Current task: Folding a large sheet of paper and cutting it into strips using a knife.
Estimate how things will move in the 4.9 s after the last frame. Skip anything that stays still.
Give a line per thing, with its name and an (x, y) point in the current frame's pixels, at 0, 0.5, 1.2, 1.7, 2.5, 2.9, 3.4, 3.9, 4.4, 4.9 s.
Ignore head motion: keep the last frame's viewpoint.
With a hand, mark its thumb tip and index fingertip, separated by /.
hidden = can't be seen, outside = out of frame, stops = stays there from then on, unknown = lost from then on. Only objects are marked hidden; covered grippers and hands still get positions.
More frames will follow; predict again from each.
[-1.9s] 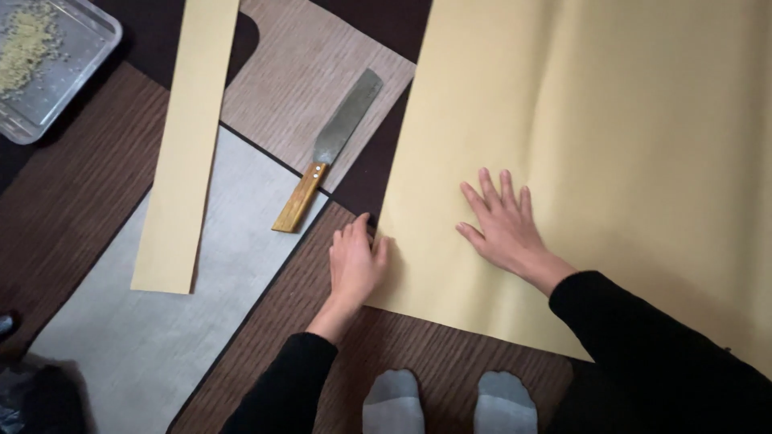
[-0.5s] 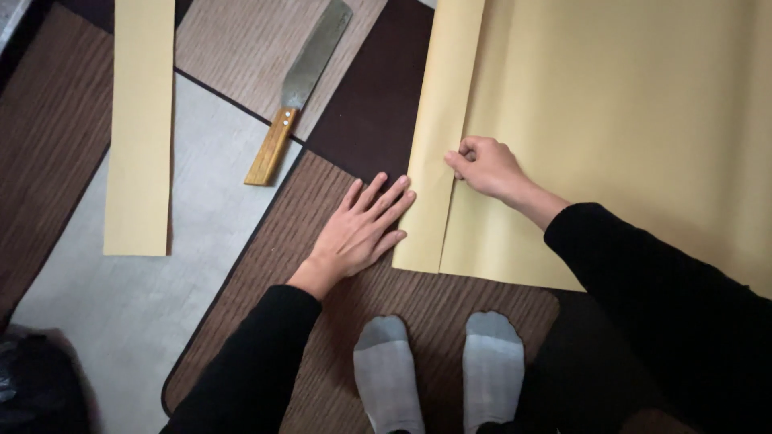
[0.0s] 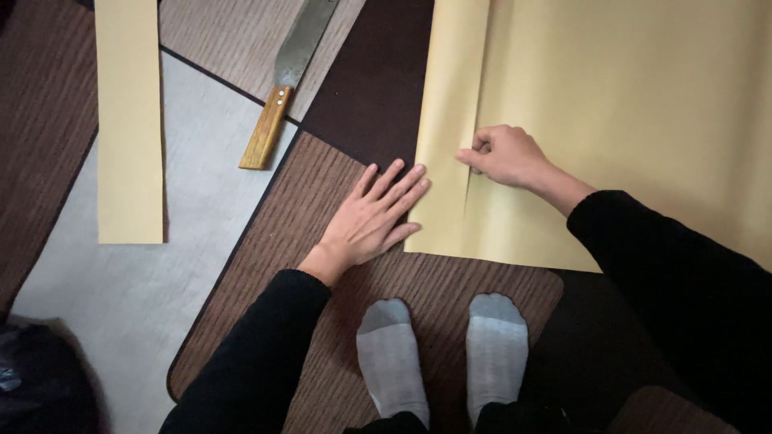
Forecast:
large yellow paper sheet: (591, 123) (597, 132) (598, 141) (595, 144) (594, 146) (596, 145) (594, 145) (596, 144) (599, 134) (593, 123)
left hand: (422, 229)/(430, 181) (420, 233)/(429, 187) (425, 235)/(436, 189) (425, 234)/(435, 189) (425, 235)/(435, 190) (425, 234)/(436, 190) (424, 234)/(433, 190) (426, 233)/(435, 189) (420, 241)/(428, 196) (421, 240)/(428, 196)
right hand: (459, 158)/(471, 164) (464, 161)/(481, 165) (470, 160)/(485, 166) (468, 161)/(482, 166) (469, 162)/(484, 166) (470, 163)/(483, 167) (468, 162)/(483, 167) (469, 163)/(486, 168) (445, 176)/(450, 169) (419, 211)/(412, 183)

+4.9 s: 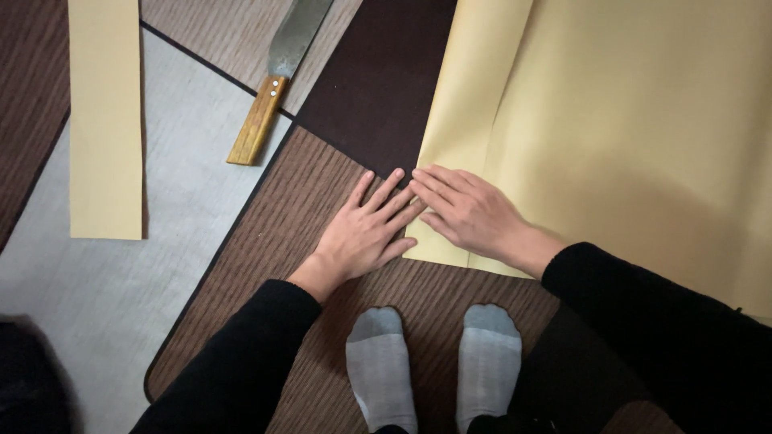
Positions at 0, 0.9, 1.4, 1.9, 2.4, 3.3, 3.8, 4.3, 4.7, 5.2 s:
large yellow paper sheet: (603, 135) (603, 139) (599, 138) (592, 138) (593, 143) (594, 124) (596, 119) (602, 118) (599, 104) (602, 97)
left hand: (418, 243)/(427, 198) (414, 243)/(428, 198) (403, 237)/(419, 193) (402, 198)/(428, 169) (380, 291)/(414, 257) (404, 216)/(416, 179) (408, 212)/(420, 174) (408, 222)/(419, 185) (407, 220)/(420, 182) (410, 216)/(420, 179)
right hand: (417, 214)/(411, 184) (426, 187)/(413, 162) (430, 157)/(413, 129) (422, 148)/(413, 121) (425, 147)/(412, 121) (419, 170)/(403, 146) (431, 110)/(414, 85) (417, 174)/(401, 144) (426, 111)/(413, 80) (427, 56)/(418, 28)

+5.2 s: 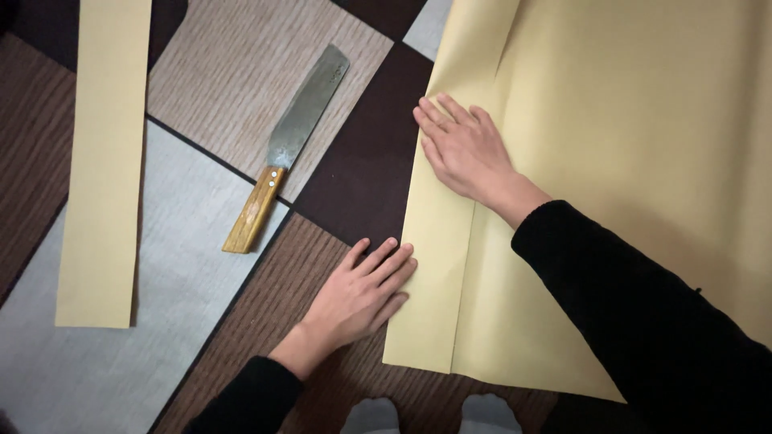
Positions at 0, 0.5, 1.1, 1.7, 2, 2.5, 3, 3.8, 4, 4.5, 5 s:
large yellow paper sheet: (594, 188) (604, 177) (591, 150) (599, 142) (601, 129) (600, 113) (600, 116) (611, 111) (610, 109) (603, 103) (606, 99)
left hand: (407, 298)/(417, 260) (428, 200)/(432, 161) (425, 201)/(434, 159) (426, 146)/(435, 103) (426, 148)/(435, 106) (427, 148)/(438, 107) stops
right hand: (422, 140)/(414, 113) (423, 157)/(413, 128) (432, 112)/(419, 83) (431, 85)/(422, 61) (431, 91)/(424, 62) (433, 60)/(429, 32) (430, 38)/(433, 9) (428, 13)/outside outside (410, 75)/(428, 39) outside

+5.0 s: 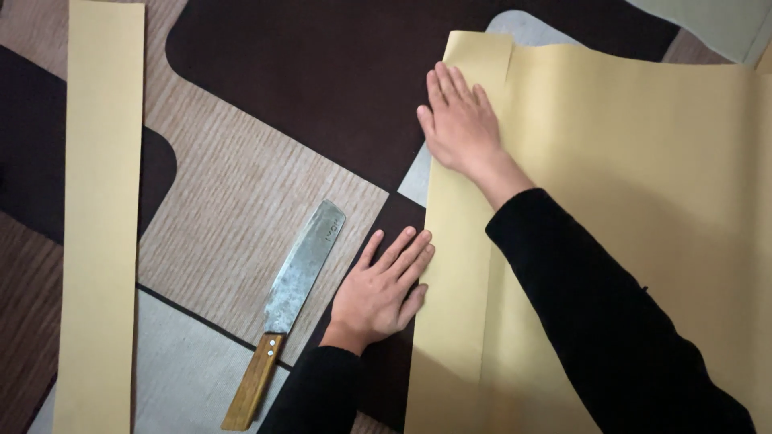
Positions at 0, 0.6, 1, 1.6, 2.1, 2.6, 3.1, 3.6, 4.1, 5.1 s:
large yellow paper sheet: (603, 247) (593, 245) (588, 261) (589, 310) (606, 370) (627, 430) (650, 425) (607, 400) (572, 407) (572, 407)
knife with wooden handle: (282, 316) (282, 316) (282, 316) (282, 316) (282, 316) (282, 316) (282, 316) (282, 316) (282, 351) outside
left hand: (425, 286)/(434, 245) (426, 287)/(434, 247) (420, 285)/(430, 245) (424, 281)/(430, 243) (426, 380)/(424, 331) outside/(412, 401) (399, 416)/(400, 375) outside/(362, 413) (288, 397)/(255, 347) outside
right hand: (419, 105)/(430, 70) (422, 63)/(434, 37) (409, 122)/(424, 79) (394, 256)/(403, 206) (391, 243)/(414, 199) (382, 296)/(396, 242) (420, 351)/(421, 305) (421, 348)/(424, 302) (416, 336)/(418, 291) (415, 348)/(422, 297)

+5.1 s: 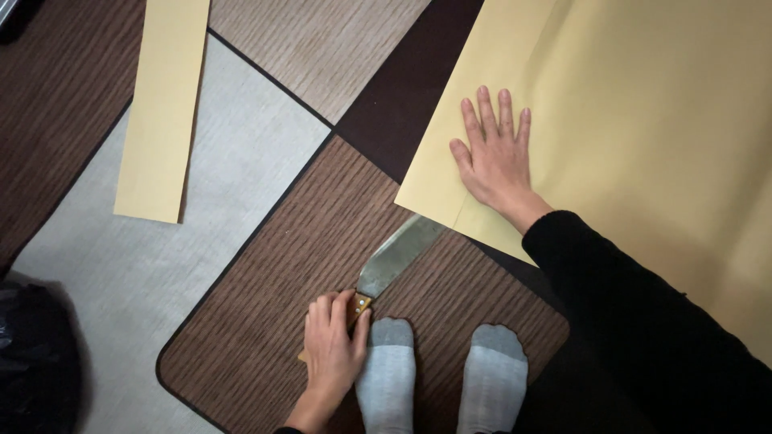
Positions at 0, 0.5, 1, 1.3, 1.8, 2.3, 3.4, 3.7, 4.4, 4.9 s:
knife with wooden handle: (379, 275) (374, 264) (374, 261) (365, 269) (366, 261) (367, 251) (367, 256) (369, 245) (373, 241) (378, 220)
left hand: (368, 312)/(352, 293) (367, 302)/(351, 285) (367, 299)/(351, 282) (358, 305)/(341, 288) (359, 297)/(342, 279) (360, 288)/(342, 270) (359, 293)/(342, 276) (361, 281)/(345, 263) (363, 279)/(349, 261) (368, 259)/(353, 240)
right hand: (452, 140)/(465, 98) (453, 148)/(467, 104) (452, 150)/(466, 104) (452, 149)/(466, 103) (452, 150)/(466, 104) (453, 149)/(467, 104) (444, 175)/(457, 129) (444, 175)/(457, 129) (441, 188)/(455, 144) (441, 188)/(458, 143)

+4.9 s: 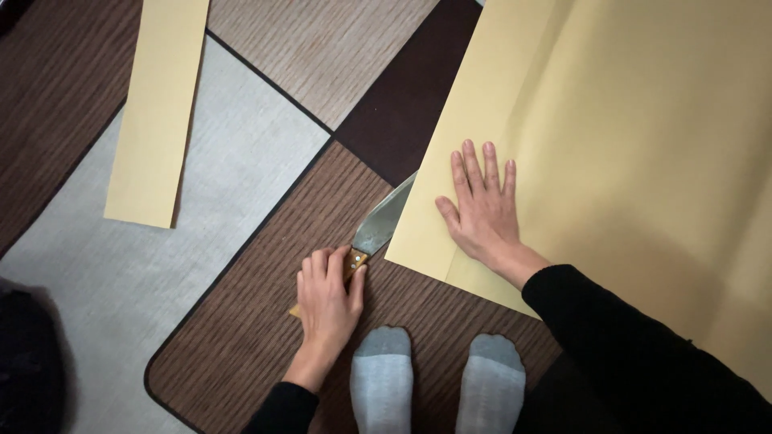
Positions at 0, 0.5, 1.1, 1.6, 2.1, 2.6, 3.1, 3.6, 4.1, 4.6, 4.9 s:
knife with wooden handle: (374, 231) (378, 214) (382, 195) (384, 195) (384, 195) (383, 202) (384, 204) (390, 189) (396, 165) (402, 143) (405, 136)
left hand: (363, 270)/(348, 251) (367, 253)/(352, 233) (369, 236)/(355, 214) (423, 245)/(427, 224) (419, 249)/(427, 225) (368, 240)/(350, 221) (372, 243)/(354, 224) (376, 227)/(358, 209) (381, 202)/(364, 185) (386, 180)/(370, 163) (389, 173)/(373, 156)
right hand: (437, 199)/(454, 154) (436, 200)/(453, 155) (437, 200)/(453, 156) (439, 188)/(452, 152) (470, 62)/(486, 20) (469, 64)/(485, 20) (470, 63)/(485, 20) (475, 61)/(485, 20) (477, 60)/(486, 20) (479, 60)/(490, 19) (478, 63)/(495, 17)

